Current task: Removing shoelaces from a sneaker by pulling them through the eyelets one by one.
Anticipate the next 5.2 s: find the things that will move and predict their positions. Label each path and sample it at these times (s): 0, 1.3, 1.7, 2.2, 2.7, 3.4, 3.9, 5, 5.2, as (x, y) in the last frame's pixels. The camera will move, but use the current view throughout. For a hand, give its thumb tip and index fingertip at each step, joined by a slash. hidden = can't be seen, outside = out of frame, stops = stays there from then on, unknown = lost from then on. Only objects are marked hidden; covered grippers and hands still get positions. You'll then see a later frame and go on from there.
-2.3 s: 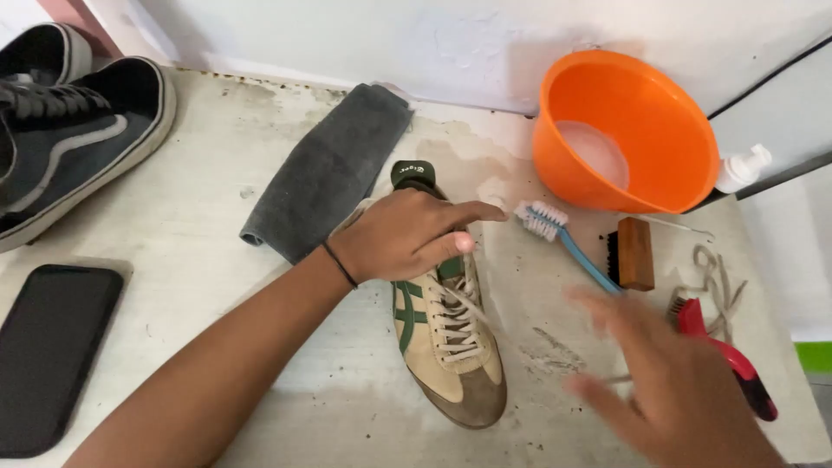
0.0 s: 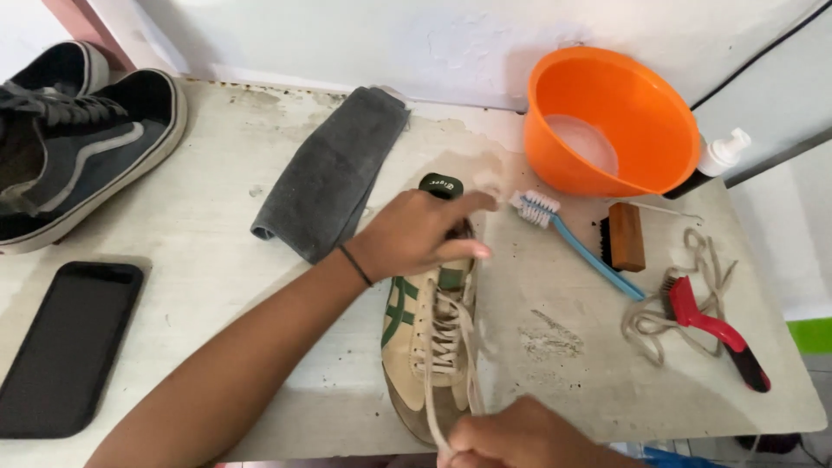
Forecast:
beige sneaker with green stripes: (432, 312) (432, 313) (426, 312) (416, 295) (430, 291) (432, 296) (435, 301) (424, 285) (426, 286)
beige shoelace: (449, 348) (443, 306) (436, 314) (432, 309) (449, 302) (441, 313) (457, 329) stops
left hand: (481, 256)/(487, 211) (458, 239)/(447, 250) (474, 245)/(478, 238) (458, 242)/(471, 170) (468, 227)/(470, 161) (466, 258)/(446, 237) (477, 274)/(454, 247) (461, 237)/(437, 227) (470, 239)/(430, 236)
right hand: (452, 450)/outside (432, 180)/(441, 168) (447, 310)/(454, 309) (503, 431)/(546, 423) (531, 317)/(548, 264) (439, 314)/(443, 319) (446, 367)/(462, 328) (469, 456)/(484, 459) (449, 457)/(435, 456)

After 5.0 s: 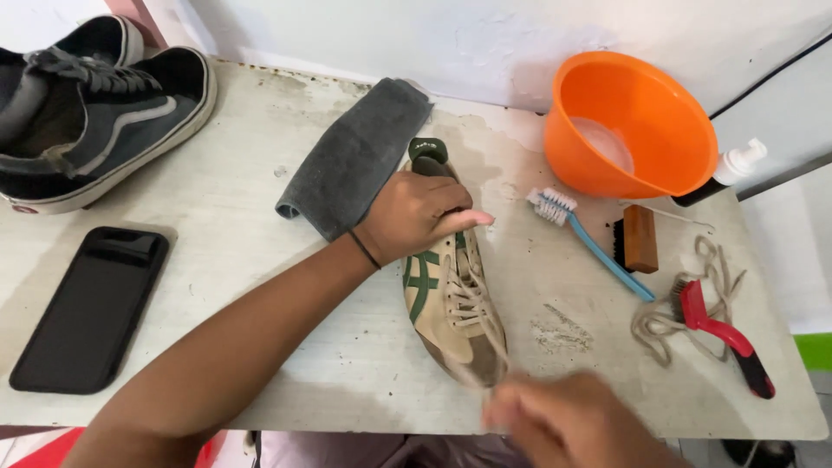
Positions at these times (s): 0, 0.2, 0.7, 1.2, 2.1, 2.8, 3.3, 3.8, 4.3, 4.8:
beige sneaker with green stripes: (446, 266) (447, 268) (463, 280) (467, 326) (443, 277) (451, 265) (454, 262) (465, 240) (460, 250) (465, 241)
beige shoelace: (471, 306) (478, 303) (502, 276) (498, 303) (454, 278) (462, 265) (468, 264) (478, 243) (470, 256) (478, 246)
left hand: (486, 221)/(461, 212) (494, 224)/(454, 219) (495, 241)/(473, 236) (482, 305)/(492, 282) (486, 213)/(443, 226) (500, 211)/(443, 227) (498, 202)/(468, 200) (504, 180)/(500, 163) (492, 198)/(513, 163) (495, 200)/(511, 168)
right hand: (487, 427)/(500, 433) (471, 424)/(455, 426) (552, 230)/(526, 264) (511, 165)/(497, 185) (471, 281)/(466, 266) (473, 271)/(469, 268) (482, 263)/(482, 261) (488, 243)/(491, 239) (479, 248)/(496, 254) (494, 245)/(489, 237)

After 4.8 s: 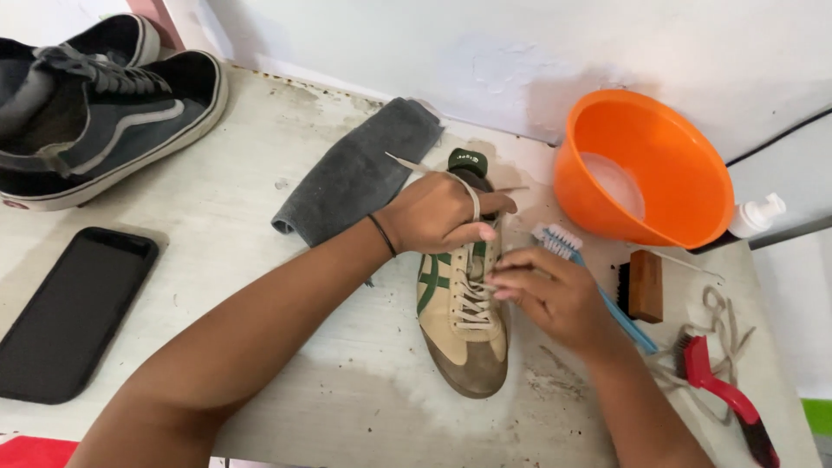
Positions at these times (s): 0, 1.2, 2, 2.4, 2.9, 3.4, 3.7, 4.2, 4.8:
beige sneaker with green stripes: (462, 278) (468, 277) (468, 280) (481, 256) (459, 257) (460, 258) (463, 261) (465, 258) (470, 264)
beige shoelace: (474, 286) (478, 278) (484, 283) (494, 262) (480, 259) (479, 252) (479, 264) (491, 270) (495, 273)
left hand: (497, 240)/(516, 206) (508, 226)/(512, 208) (495, 229)/(493, 229) (491, 207)/(489, 202) (484, 219)/(467, 224) (482, 217)/(465, 226) (497, 227)/(471, 239) (499, 223)/(452, 218) (502, 222)/(463, 234)
right hand: (492, 287)/(486, 278) (478, 280)/(481, 278) (476, 317)/(481, 308) (484, 285)/(500, 291) (478, 277)/(483, 285) (453, 282)/(471, 285) (457, 308)/(473, 311) (476, 360)/(495, 331) (492, 347)/(515, 321)

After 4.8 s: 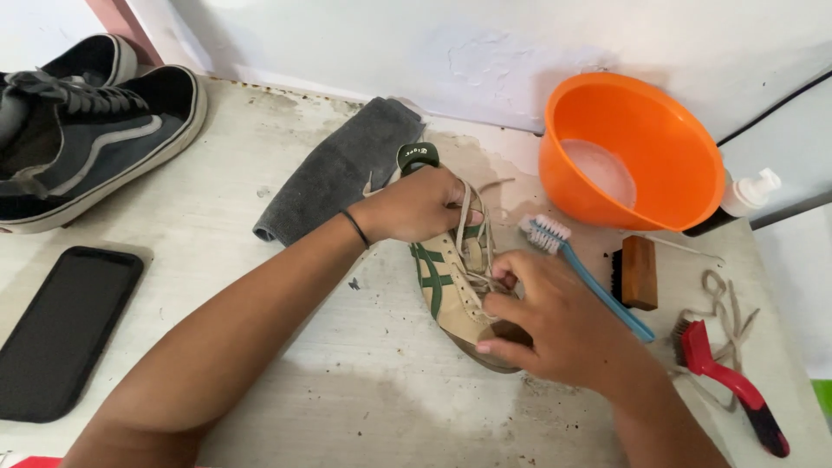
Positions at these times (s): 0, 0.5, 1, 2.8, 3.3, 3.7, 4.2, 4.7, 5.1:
beige sneaker with green stripes: (454, 263) (454, 271) (459, 281) (473, 279) (488, 272) (474, 336) (461, 300) (451, 276) (442, 277)
beige shoelace: (478, 270) (477, 282) (482, 301) hidden hidden hidden (476, 296) (461, 282) (455, 286)
left hand: (484, 218)/(444, 232) (486, 226)/(437, 224) (469, 228)/(438, 227) (477, 230)/(478, 233) (495, 226)/(487, 234) (531, 283)/(491, 301) (510, 251)/(470, 258) (492, 216)/(444, 233) (489, 209)/(444, 231)
right hand: (477, 346)/(500, 318) (469, 358)/(488, 338) (499, 443)/(489, 381) unknown

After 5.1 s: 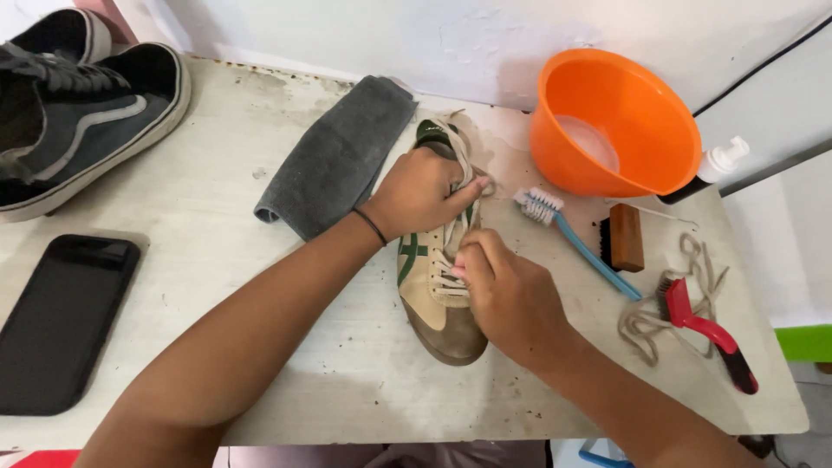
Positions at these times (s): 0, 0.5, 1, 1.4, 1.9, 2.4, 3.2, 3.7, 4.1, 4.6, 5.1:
beige sneaker with green stripes: (439, 247) (443, 245) (444, 246) (443, 250) (440, 248) (445, 250) (440, 241) (453, 241) (439, 224) stops
beige shoelace: (454, 254) (459, 241) (453, 249) (451, 261) (451, 266) (462, 269) (453, 272) (468, 277) (464, 266) stops
left hand: (483, 178)/(440, 201) (485, 176)/(442, 201) (487, 186)/(455, 195) (490, 189)/(469, 196) (483, 182)/(463, 176) (492, 193)/(446, 195) (485, 183)/(444, 191) (498, 189)/(453, 190) (478, 167)/(433, 182) (474, 167)/(450, 173) (474, 168)/(450, 173)
right hand: (452, 267)/(466, 268) (442, 262)/(462, 253) (442, 262)/(457, 265) (441, 278)/(453, 276) (454, 302)/(463, 313) (498, 353)/(491, 332) (463, 391)/(461, 344) (474, 405)/(467, 366) (478, 428)/(467, 379) (497, 315)/(524, 329) (500, 323)/(520, 339)

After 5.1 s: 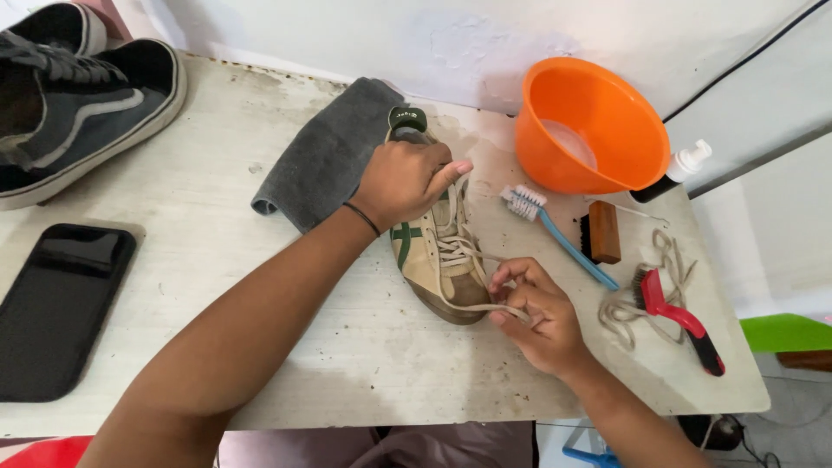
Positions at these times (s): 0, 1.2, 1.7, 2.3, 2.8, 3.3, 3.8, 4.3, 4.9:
beige sneaker with green stripes: (435, 221) (431, 227) (439, 228) (434, 213) (448, 224) (460, 238) (460, 237) (450, 237) (455, 242)
beige shoelace: (462, 256) (457, 281) (472, 281) (484, 283) (487, 274) (488, 292) (487, 288) (490, 292) (525, 260)
left hand: (466, 165)/(443, 171) (476, 174)/(429, 185) (477, 175)/(434, 186) (470, 157)/(420, 178) (483, 165)/(440, 186) (500, 182)/(460, 202) (459, 216)/(473, 199) (456, 253)/(457, 251) (468, 201)/(457, 173)
right hand: (492, 310)/(510, 325) outside/(459, 455) outside/(523, 461) (559, 456)/(552, 409) (399, 460)/(373, 441) (375, 407)/(375, 411) (507, 355)/(550, 382) (566, 363)/(593, 389) (672, 288)/(732, 320)

